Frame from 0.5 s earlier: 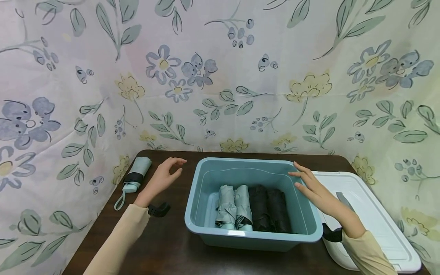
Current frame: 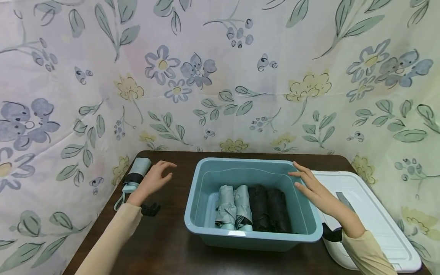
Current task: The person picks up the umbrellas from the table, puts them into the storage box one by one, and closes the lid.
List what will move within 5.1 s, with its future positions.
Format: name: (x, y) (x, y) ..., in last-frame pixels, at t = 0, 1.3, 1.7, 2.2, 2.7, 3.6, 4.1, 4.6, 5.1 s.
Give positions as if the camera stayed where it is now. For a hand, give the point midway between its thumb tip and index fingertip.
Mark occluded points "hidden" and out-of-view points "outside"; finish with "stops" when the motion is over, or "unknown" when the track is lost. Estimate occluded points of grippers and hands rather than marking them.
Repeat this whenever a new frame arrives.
light blue folded umbrella with black strap: (136, 175) (136, 175) (137, 174) (137, 173) (138, 173) (140, 173) (145, 173) (152, 173) (158, 174)
left hand: (173, 170) (148, 174) (146, 174) (146, 172) (146, 171) (147, 166) (149, 164) (153, 162) (158, 164)

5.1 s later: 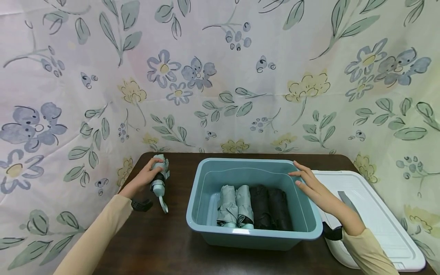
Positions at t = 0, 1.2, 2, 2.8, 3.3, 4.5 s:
light blue folded umbrella with black strap: (159, 173) (172, 170) (185, 167) (205, 177) (214, 186) (216, 197)
left hand: (161, 165) (174, 158) (186, 152) (211, 164) (222, 173) (228, 189)

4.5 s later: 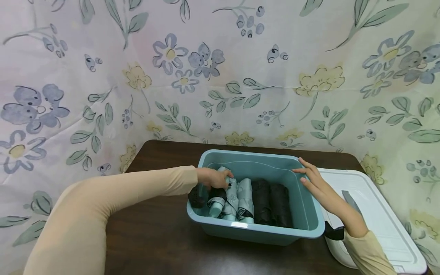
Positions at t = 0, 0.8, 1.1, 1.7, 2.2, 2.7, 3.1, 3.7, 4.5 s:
light blue folded umbrella with black strap: (219, 191) (215, 198) stops
left hand: (231, 183) (223, 193) (224, 190) (224, 190) (224, 191) (228, 189) (226, 183) (214, 176) (206, 175)

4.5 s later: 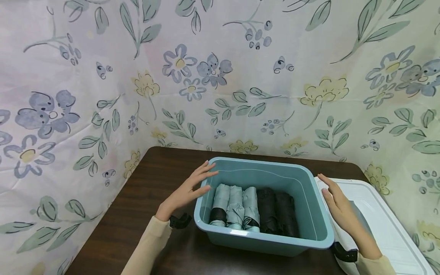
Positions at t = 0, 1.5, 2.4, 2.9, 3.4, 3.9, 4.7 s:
white box lid with gray handle: (364, 222) (362, 221) (365, 213) (367, 205) (368, 198) (368, 190) (360, 185)
right hand: (322, 184) (358, 212) (358, 203) (361, 196) (361, 187) (361, 179) (354, 175)

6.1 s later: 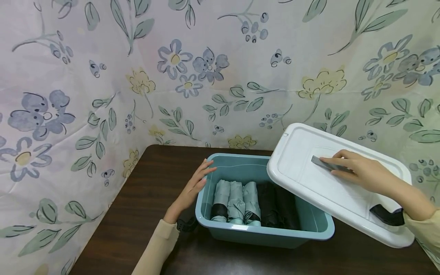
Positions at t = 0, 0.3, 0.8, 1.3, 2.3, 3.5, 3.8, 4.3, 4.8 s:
white box lid with gray handle: (335, 173) (329, 173) (313, 176) (302, 178) (274, 184) (260, 189) stops
right hand: (328, 168) (321, 169) (306, 173) (294, 177) (265, 181) (249, 188) (253, 187) (277, 179) (300, 181)

